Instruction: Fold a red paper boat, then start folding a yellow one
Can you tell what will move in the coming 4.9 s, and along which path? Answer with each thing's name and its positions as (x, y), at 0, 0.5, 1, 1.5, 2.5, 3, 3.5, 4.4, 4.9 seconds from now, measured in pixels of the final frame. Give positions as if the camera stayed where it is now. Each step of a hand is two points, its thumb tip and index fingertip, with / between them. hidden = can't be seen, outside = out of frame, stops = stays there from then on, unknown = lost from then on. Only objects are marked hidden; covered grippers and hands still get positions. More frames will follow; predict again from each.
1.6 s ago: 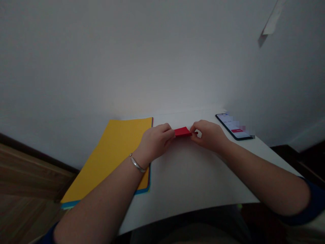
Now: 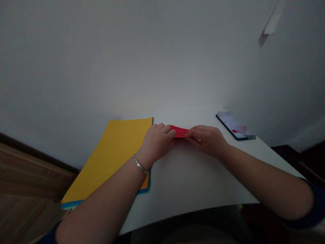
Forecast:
red sheet of paper: (179, 132) (176, 129) (175, 132) (177, 125) (182, 130) (181, 134) stops
left hand: (171, 139)/(171, 138) (159, 136)/(160, 136) (161, 131)/(158, 133) (161, 128)/(161, 127) (171, 140)/(174, 138) (177, 149)/(178, 142) (173, 148)/(178, 143) (173, 147)/(177, 147) (174, 146)/(178, 146)
right hand: (188, 138)/(186, 139) (195, 128)/(192, 128) (196, 132)/(184, 132) (193, 138)/(184, 133) (192, 133)/(189, 133) (193, 140)/(189, 141) (194, 142)/(190, 143) (194, 143)/(191, 144) (189, 144)/(186, 145)

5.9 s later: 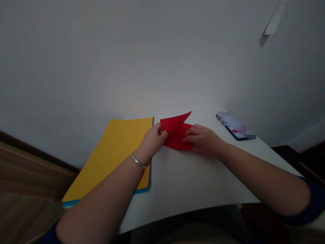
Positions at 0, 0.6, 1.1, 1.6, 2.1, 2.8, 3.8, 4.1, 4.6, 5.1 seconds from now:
red sheet of paper: (176, 131) (179, 137) (181, 140) (182, 140) (181, 139) (182, 138) (183, 138) stops
left hand: (165, 133)/(167, 129) (172, 142)/(177, 134) (179, 155)/(181, 139) (181, 160)/(180, 137) (182, 160)/(181, 140) (184, 157)/(181, 137) (183, 152)/(182, 137) (183, 152)/(183, 138) (183, 151)/(184, 138) (181, 149)/(184, 138)
right hand: (189, 144)/(184, 143) (192, 150)/(189, 151) (195, 150)/(184, 147) (198, 147)/(189, 144) (195, 146)/(191, 147) (191, 136)/(195, 139) stops

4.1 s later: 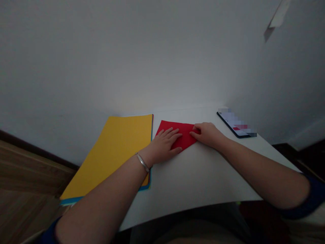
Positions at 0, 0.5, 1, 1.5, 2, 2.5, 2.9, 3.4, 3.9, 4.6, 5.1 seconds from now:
right hand: (191, 132)/(195, 134) (191, 133)/(194, 133) (191, 132)/(194, 133) (189, 133)/(194, 135) (189, 133)/(194, 135) (189, 132)/(191, 130) (186, 141)/(185, 144) (187, 147)/(183, 149) (194, 140)/(195, 144) (204, 131)/(204, 135) (204, 132)/(204, 136)

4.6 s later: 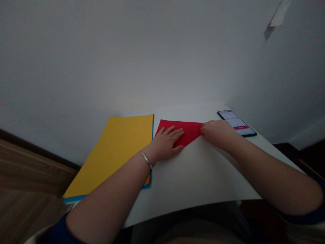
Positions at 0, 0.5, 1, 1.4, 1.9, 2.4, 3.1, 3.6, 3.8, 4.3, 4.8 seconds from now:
red sheet of paper: (184, 132) (184, 132) (184, 130) (184, 130) (180, 126) (179, 127) (174, 125) (174, 123) (173, 122) (170, 122) (176, 123)
left hand: (183, 146)/(184, 131) (183, 146)/(185, 131) (184, 147)/(185, 132) (186, 149)/(185, 133) (183, 139)/(178, 141) (179, 137)/(176, 138) (171, 130)/(168, 135) (170, 131)/(168, 133) (170, 130)/(170, 132) (175, 135)/(174, 137) (169, 133)/(168, 134)
right hand: (206, 131)/(205, 135) (206, 132)/(206, 136) (189, 142)/(186, 141) (190, 142)/(187, 141) (189, 137)/(188, 138) (193, 134)/(192, 135) (202, 128)/(202, 129) (200, 126)/(200, 126) (199, 125)/(199, 126) (189, 136)/(187, 136) (194, 127)/(191, 127)

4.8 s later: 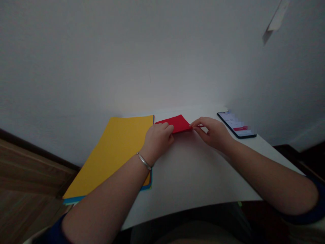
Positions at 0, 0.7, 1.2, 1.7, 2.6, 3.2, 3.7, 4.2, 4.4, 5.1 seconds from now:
red sheet of paper: (177, 124) (178, 124) (176, 125) (175, 110) (185, 134) (183, 132) (183, 136) stops
left hand: (170, 134)/(169, 135) (165, 135)/(166, 134) (170, 133)/(167, 137) (166, 123)/(163, 121) (172, 134)/(176, 131) (174, 141)/(175, 131) (177, 145)/(179, 133) (181, 150)/(181, 135) (182, 149)/(182, 134) (184, 150)/(183, 134)
right hand: (195, 128)/(192, 128) (201, 121)/(197, 122) (201, 122)/(198, 123) (193, 127)/(197, 112) (197, 130)/(200, 112) (202, 131)/(191, 129) (195, 144)/(193, 145) (193, 134)/(198, 137) (193, 134)/(197, 137) (192, 132)/(195, 134)

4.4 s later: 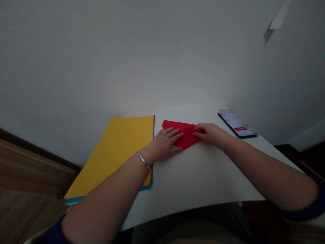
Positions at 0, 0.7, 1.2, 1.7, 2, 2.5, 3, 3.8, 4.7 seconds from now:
right hand: (193, 134)/(197, 136) (193, 132)/(196, 134) (193, 132)/(196, 132) (192, 132)/(196, 132) (193, 132)/(196, 131) (193, 132)/(196, 131) (188, 146)/(188, 148) (195, 143)/(197, 145) (206, 131)/(208, 134)

